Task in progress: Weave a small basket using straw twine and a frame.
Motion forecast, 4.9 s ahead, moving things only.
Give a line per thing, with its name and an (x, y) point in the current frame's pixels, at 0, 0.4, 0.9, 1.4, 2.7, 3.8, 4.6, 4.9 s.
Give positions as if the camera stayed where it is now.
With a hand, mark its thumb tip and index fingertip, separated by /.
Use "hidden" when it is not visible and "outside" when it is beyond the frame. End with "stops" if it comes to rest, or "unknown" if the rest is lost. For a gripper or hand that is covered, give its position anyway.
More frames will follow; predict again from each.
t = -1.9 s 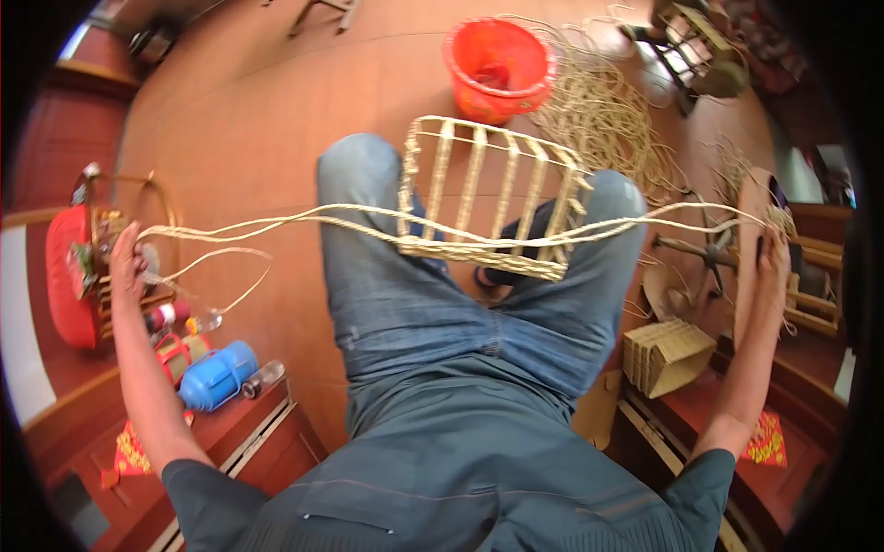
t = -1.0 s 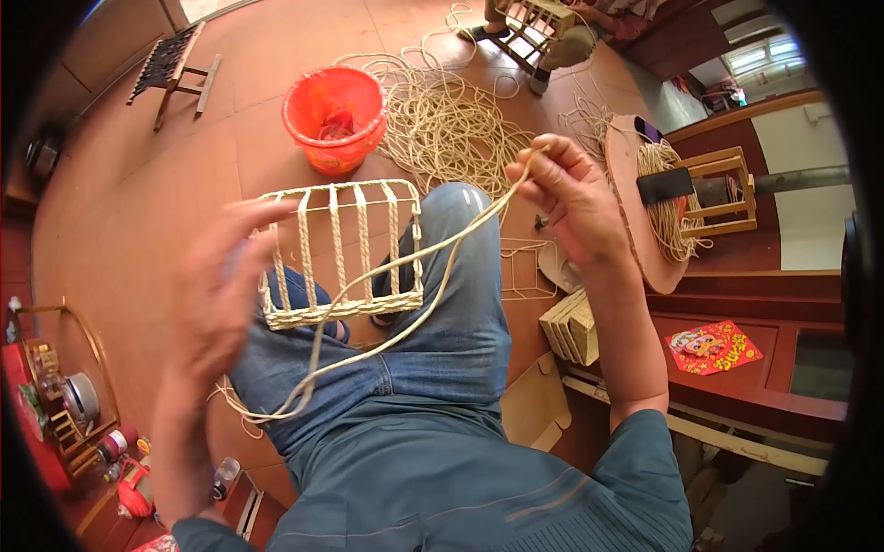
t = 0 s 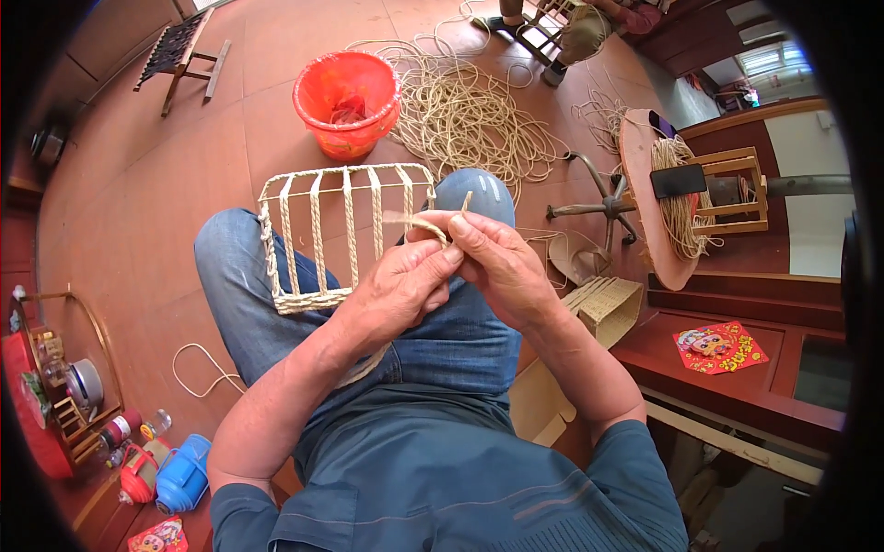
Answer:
length of straw twine: (439, 235) (438, 255) (337, 283) (285, 242) (353, 202) (375, 106) (290, 195) (278, 202)
left hand: (461, 243)/(461, 281) (353, 305)/(369, 336) (167, 356)/(174, 372) (270, 229)/(282, 275) (337, 206)/(332, 253) (184, 221)/(192, 247) (124, 317)/(131, 331) (119, 326)/(125, 338)
right hand: (451, 222)/(414, 220) (588, 150)/(567, 141) (667, 149)/(660, 146) (378, 183)/(347, 124) (374, 220)/(365, 213) (662, 46)/(653, 39) (664, 85)/(653, 69) (671, 87)/(659, 78)

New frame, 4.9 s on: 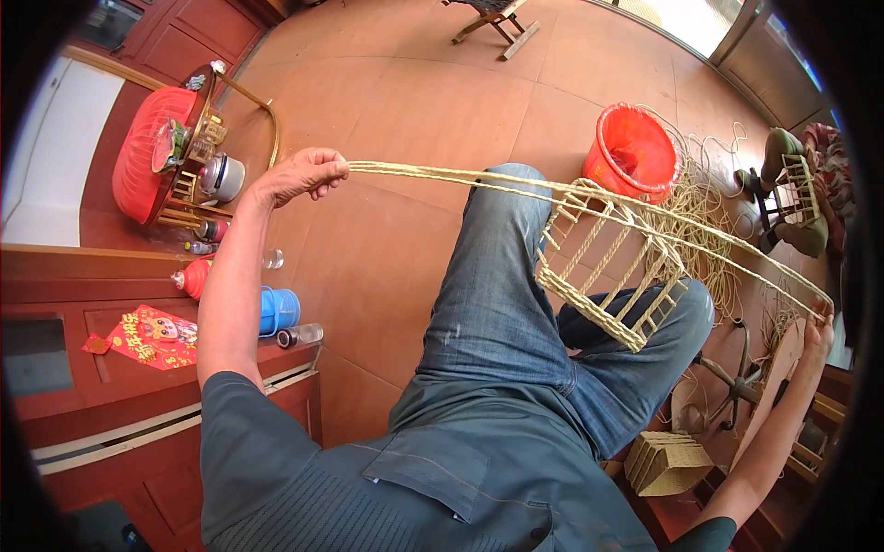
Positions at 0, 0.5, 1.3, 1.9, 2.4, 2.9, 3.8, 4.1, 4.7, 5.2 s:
length of straw twine: (573, 197) (571, 208) (557, 223) (547, 235) (588, 264) (602, 291) (533, 295) (533, 319) (567, 346) (557, 340)
left hand: (348, 165)/(341, 178) (347, 169)/(350, 178) (332, 174)/(333, 184) (304, 171)/(301, 178) (275, 174)/(277, 181) (267, 181)/(271, 189) (298, 214)/(291, 218) (307, 217)/(307, 232) (417, 289)/(403, 313) (398, 308)/(392, 306)
right hand: (835, 318)/(833, 305) (830, 325)/(826, 314) (822, 339)/(822, 327) (805, 361)/(802, 353) (791, 350)/(786, 345) (772, 353)/(769, 354) (784, 376)/(784, 372) (790, 397)/(793, 389) (794, 396)/(798, 389) (790, 393)/(790, 390)

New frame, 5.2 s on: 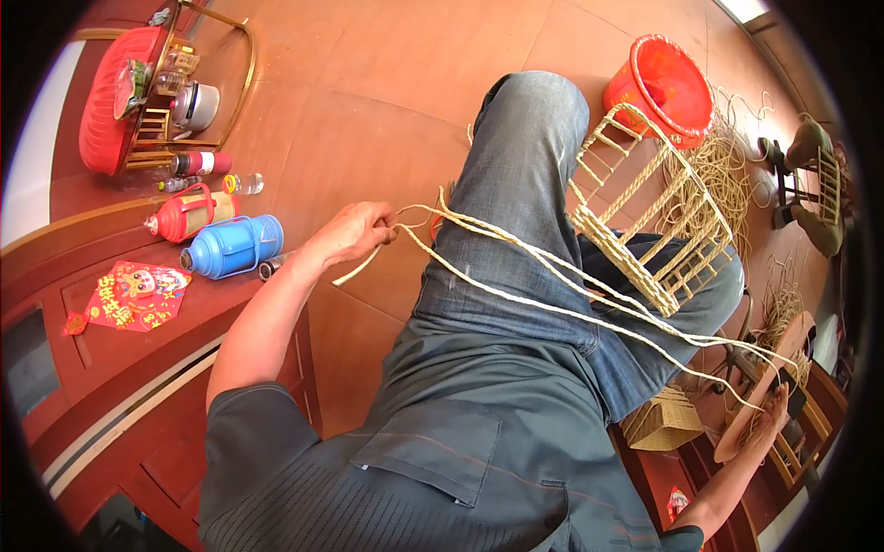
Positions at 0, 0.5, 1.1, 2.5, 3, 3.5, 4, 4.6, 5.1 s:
length of straw twine: (566, 276) (578, 279) (573, 302) (518, 100) (576, 100) (553, 104) (563, 110) (541, 69) (546, 99)
left hand: (390, 234)/(384, 231) (443, 224)/(447, 183) (451, 184)/(457, 157) (191, 150)/(189, 155) (579, 103)/(571, 80) (555, 111)/(550, 154) (567, 139)/(575, 138) (471, 86)/(466, 83) (421, 229)/(422, 235)
right hand: (783, 380)/(782, 377) (790, 380)/(791, 373) (786, 378)/(785, 368) (718, 84)/(709, 72) (594, 95)/(584, 90) (609, 117)/(591, 93) (583, 133)/(544, 118) (701, 60)/(669, 45) (703, 58)/(675, 47)

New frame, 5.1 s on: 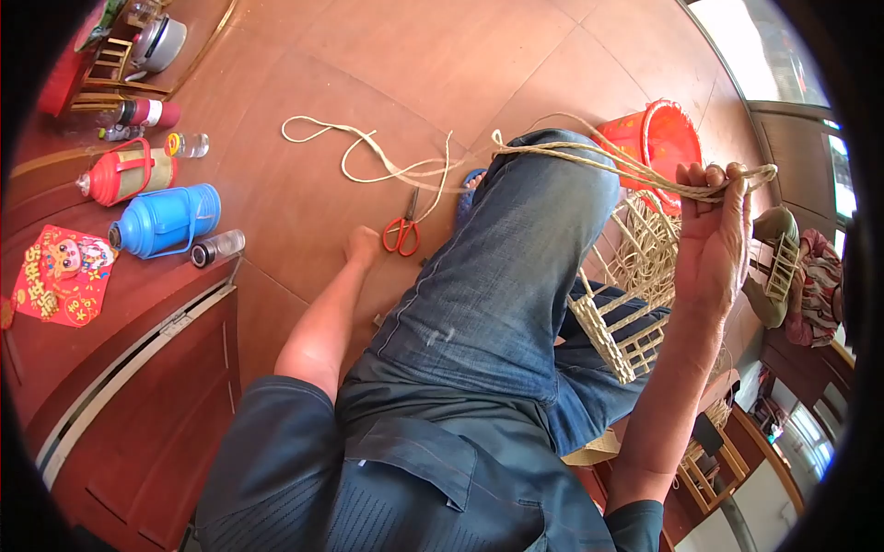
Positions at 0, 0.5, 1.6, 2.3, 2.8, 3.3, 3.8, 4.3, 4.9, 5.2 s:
length of straw twine: (573, 156) (578, 156) (598, 120) (602, 114) (619, 121) (709, 155) (666, 296) (576, 283) (573, 239) (592, 321)
orange-handled scissors: (406, 225) (407, 223) (606, 224) (551, 211) (384, 231) (394, 230) hidden hidden hidden hidden
left hand: (371, 227)/(371, 233) (403, 246)/(393, 233) (596, 293)/(616, 278) (566, 269)/(568, 287) (388, 244)/(376, 245) (394, 258)/(384, 259) (609, 284)/(612, 259) (356, 121)/(341, 124) (266, 40)/(266, 66) (424, 141)/(428, 115)
right hand: (744, 189)/(725, 167) (736, 186)/(715, 166) (606, 138)/(605, 136) (617, 129)/(606, 124) (675, 76)/(632, 60) (780, 156)/(744, 112) (770, 304)/(740, 313) (710, 386)/(694, 390) (708, 396)/(701, 396) (697, 389)/(680, 390)

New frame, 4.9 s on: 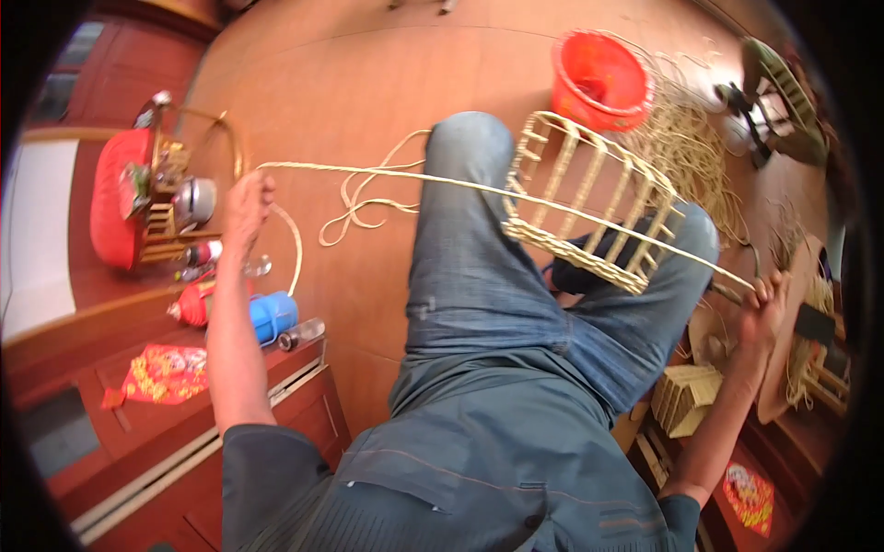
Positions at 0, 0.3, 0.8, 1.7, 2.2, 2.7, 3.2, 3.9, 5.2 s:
length of straw twine: (490, 190) (546, 244) (642, 284) (648, 213) (655, 216) (659, 215) (679, 202) (662, 194) (602, 135)
left hand: (258, 175)/(269, 190) (348, 188)/(351, 172) (626, 294)/(627, 284) (640, 219)/(625, 215) (652, 221)/(634, 218) (655, 219)/(650, 208) (685, 200)/(682, 192) (658, 183)/(641, 182) (637, 243)/(644, 236)
right hand: (784, 274)/(776, 278) (730, 258)/(704, 267) (699, 253)/(665, 251) (675, 214)/(657, 204) (672, 216)/(665, 211) (667, 217)/(678, 203) (663, 217)/(676, 206) (672, 208)/(677, 204) (676, 205)/(664, 202)

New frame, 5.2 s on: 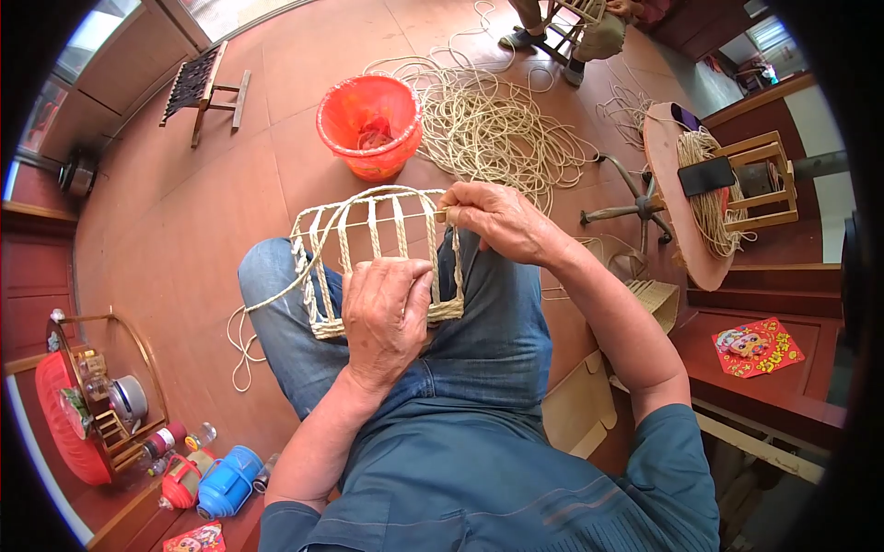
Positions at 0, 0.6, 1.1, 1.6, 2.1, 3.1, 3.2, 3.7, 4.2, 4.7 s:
length of straw twine: (352, 201) (351, 200) (355, 199) (362, 193) (442, 247) (390, 292) (382, 295) (363, 299) (341, 365) (353, 404)
left hand: (426, 277)/(425, 269) (438, 254)/(434, 234) (440, 235)/(434, 231) (451, 231)/(445, 222) (439, 285)/(437, 285) (339, 372)/(346, 380) (337, 376)/(334, 379) (277, 402)/(282, 409) (230, 295)/(251, 287) (282, 233)/(289, 258)
right hand: (453, 212)/(448, 212) (449, 209)/(442, 211) (452, 208)/(447, 206) (453, 215)/(447, 208) (450, 213)/(445, 212) (448, 236)/(449, 219) (447, 237)/(449, 223) (450, 230)/(456, 223) (451, 226)/(453, 227) (452, 223)/(451, 215)

